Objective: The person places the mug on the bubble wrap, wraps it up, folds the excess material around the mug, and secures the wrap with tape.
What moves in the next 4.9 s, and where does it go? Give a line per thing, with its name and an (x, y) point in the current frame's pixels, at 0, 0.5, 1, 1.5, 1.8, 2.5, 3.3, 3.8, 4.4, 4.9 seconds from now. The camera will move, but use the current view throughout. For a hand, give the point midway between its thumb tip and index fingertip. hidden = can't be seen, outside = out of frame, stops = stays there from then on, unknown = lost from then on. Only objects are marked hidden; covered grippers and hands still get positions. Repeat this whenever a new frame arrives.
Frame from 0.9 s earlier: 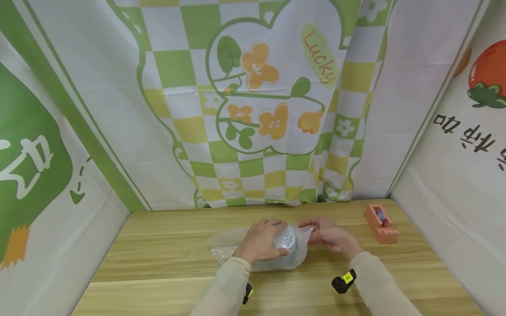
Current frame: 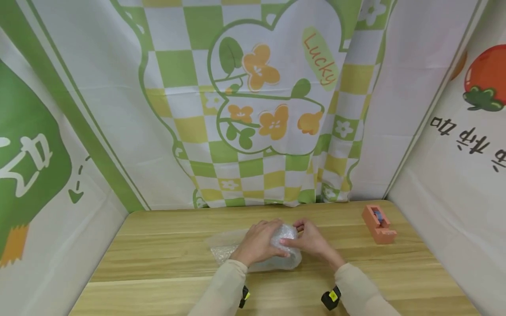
mug in bubble wrap: (285, 246) (278, 248) (278, 246) (277, 247) stops
left hand: (278, 236) (269, 231) (266, 229) (264, 230) (262, 231) (252, 247) (251, 249) (246, 250) (249, 249) (245, 231)
right hand: (280, 232) (279, 231) (278, 232) (272, 230) (268, 231) stops

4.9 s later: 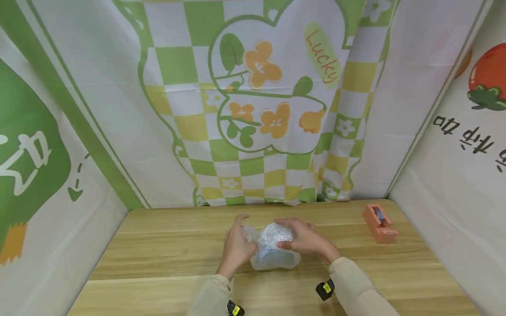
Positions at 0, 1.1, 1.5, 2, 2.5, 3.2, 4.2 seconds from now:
mug in bubble wrap: (274, 247) (276, 245) (282, 246) (284, 246) (284, 247) stops
left hand: (245, 230) (262, 224) (268, 228) (272, 236) (277, 244) (269, 243) (270, 244)
right hand: (268, 230) (268, 231) (268, 230) (273, 227) (278, 237) (277, 243) (363, 223)

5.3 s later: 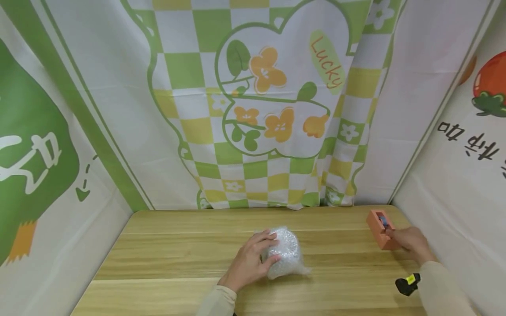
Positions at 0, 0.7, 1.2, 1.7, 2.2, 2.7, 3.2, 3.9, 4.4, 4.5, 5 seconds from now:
strip of clear tape: hidden hidden hidden (398, 242) (401, 246) (400, 245) (400, 243) (398, 248) (392, 251) (390, 251) (348, 250)
right hand: (378, 233) (382, 229) (385, 232) (388, 238) (387, 245) (388, 242) (390, 241) (385, 240) (376, 244) (375, 244) (336, 240)

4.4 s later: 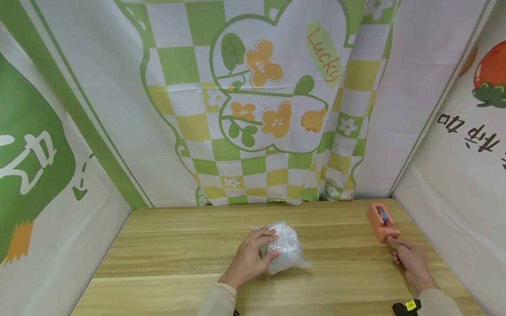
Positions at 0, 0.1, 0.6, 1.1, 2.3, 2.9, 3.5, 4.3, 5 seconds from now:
strip of clear tape: (391, 244) (390, 244) (348, 245) (289, 243) (285, 243) (284, 243) (283, 241) (287, 245) (288, 247)
right hand: (376, 237) (374, 238) (336, 235) (280, 236) (279, 238) (280, 239) (280, 238) (284, 242) (284, 245)

